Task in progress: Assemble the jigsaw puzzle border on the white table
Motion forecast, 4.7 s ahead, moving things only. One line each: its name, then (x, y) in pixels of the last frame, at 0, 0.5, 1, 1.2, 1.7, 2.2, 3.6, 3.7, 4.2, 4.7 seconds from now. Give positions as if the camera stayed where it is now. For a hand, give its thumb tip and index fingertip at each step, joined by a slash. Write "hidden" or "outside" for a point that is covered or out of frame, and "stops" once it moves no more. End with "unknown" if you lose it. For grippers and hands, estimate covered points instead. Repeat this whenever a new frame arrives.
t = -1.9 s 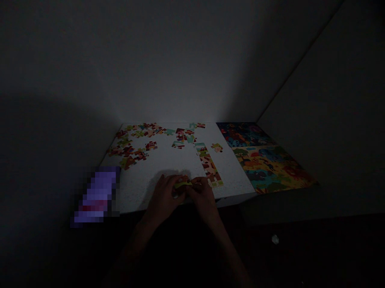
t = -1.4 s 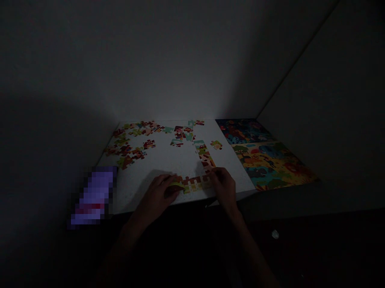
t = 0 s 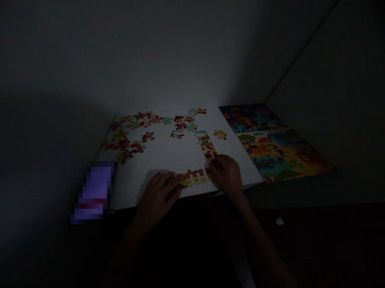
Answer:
left hand: (178, 189)/(182, 180) (177, 189)/(182, 180) (176, 189)/(183, 180) (176, 192)/(179, 174) (157, 169)/(161, 162) stops
right hand: (212, 165)/(211, 163) (211, 164)/(211, 163) (212, 165)/(211, 163) (212, 164)/(211, 162) (214, 162)/(212, 161) (223, 148)/(220, 147) (221, 137)/(222, 131) (221, 137)/(220, 133) (222, 136)/(219, 133) (216, 133)/(218, 130)

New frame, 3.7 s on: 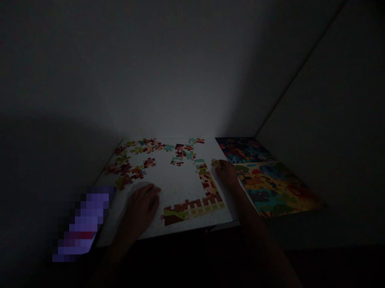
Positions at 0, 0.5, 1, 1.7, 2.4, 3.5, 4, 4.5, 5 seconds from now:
pink and brown edge puzzle piece: (200, 141) (200, 141) (200, 141) (200, 141) (204, 146) (206, 151) (206, 153) (193, 167) (174, 189)
right hand: (218, 166)/(218, 162) (219, 166)/(217, 162) (214, 162)/(215, 159) (200, 147)/(202, 142) (206, 153)/(205, 148) (205, 153)/(210, 151) (204, 152)/(212, 150) (195, 166)/(201, 163) (176, 186)/(181, 181)

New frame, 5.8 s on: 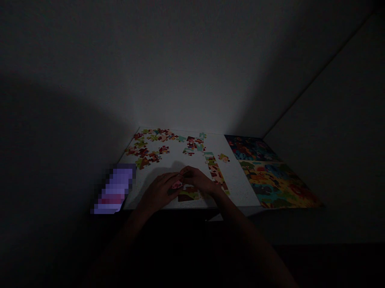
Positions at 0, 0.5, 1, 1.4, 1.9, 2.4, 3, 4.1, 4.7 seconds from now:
pink and brown edge puzzle piece: (177, 185) (176, 185) (169, 196) (171, 196) stops
left hand: (180, 188)/(183, 177) (179, 189)/(180, 177) (172, 198)/(174, 188) (173, 200)/(176, 190) (174, 200)/(178, 190) stops
right hand: (179, 181)/(181, 175) (199, 188)/(198, 186) stops

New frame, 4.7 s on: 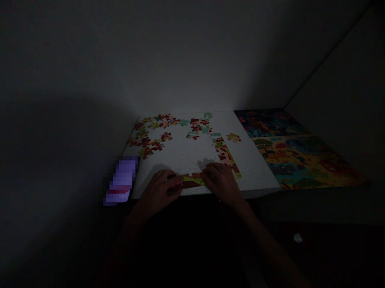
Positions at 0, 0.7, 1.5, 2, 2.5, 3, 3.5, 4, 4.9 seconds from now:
left hand: (179, 188)/(183, 180) (180, 187)/(184, 180) (173, 186)/(172, 175) (172, 185)/(172, 175) (172, 184)/(172, 175) (171, 186)/(172, 175) (171, 183)/(173, 174) stops
right hand: (203, 175)/(203, 173) (204, 175)/(203, 173) (231, 155)/(226, 153) unknown

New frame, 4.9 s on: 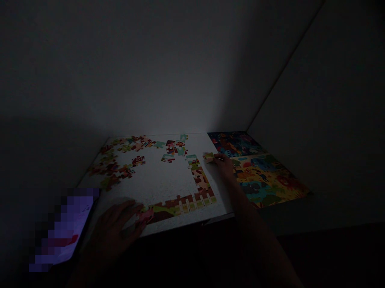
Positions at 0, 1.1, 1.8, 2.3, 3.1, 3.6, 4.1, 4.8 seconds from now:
yellow puzzle piece: (209, 158) (204, 161) (204, 163) (207, 169) (205, 172) (210, 166) (210, 167) hidden
right hand: (214, 158)/(214, 157) (209, 161)/(210, 156) (208, 161)/(209, 157) (207, 163)/(207, 157) (204, 165)/(204, 160) (212, 159)/(213, 157) (214, 162)/(210, 160) (207, 158)/(205, 156)

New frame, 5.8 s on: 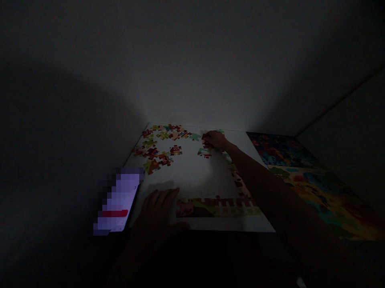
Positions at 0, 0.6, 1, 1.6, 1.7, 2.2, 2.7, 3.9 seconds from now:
pink and dark red puzzle piece: (206, 138) (207, 139) (206, 143) (206, 142) (205, 143) (196, 158) (182, 179) (172, 199)
left hand: (183, 220)/(178, 190) (183, 220)/(179, 190) (184, 218)/(178, 190) (184, 218)/(179, 192) (184, 218)/(180, 191) (183, 218)/(179, 191) (181, 211)/(179, 191) (162, 208)/(178, 196)
right hand: (204, 139)/(203, 138) (204, 140)/(205, 133) (206, 140)/(207, 135) (207, 137)/(207, 134) (205, 139)/(205, 135) (196, 154)/(194, 153) (178, 174)/(177, 174) (170, 195)/(166, 196)

